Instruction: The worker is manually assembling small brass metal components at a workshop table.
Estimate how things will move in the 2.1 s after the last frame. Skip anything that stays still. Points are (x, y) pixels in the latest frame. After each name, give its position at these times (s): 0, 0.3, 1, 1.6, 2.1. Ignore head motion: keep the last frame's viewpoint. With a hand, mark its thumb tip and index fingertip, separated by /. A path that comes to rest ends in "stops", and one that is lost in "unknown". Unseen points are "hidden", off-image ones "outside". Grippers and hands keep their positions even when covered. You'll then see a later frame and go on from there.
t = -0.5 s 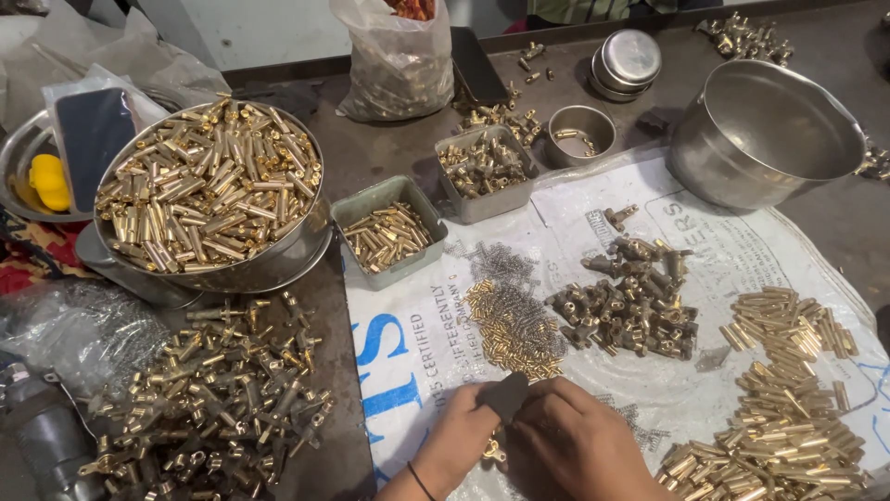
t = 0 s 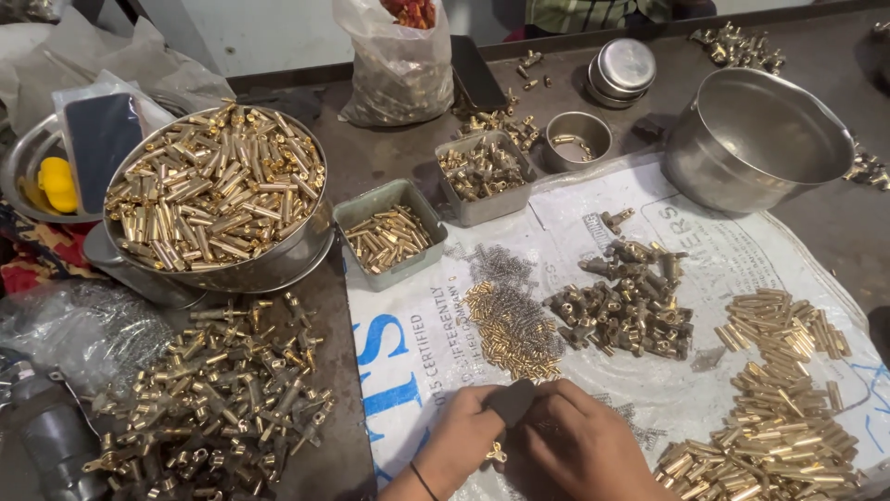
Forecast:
left hand: (514, 399)/(521, 417) (512, 398)/(516, 416) (501, 393)/(511, 403) (500, 385)/(510, 408) (495, 391)/(504, 400)

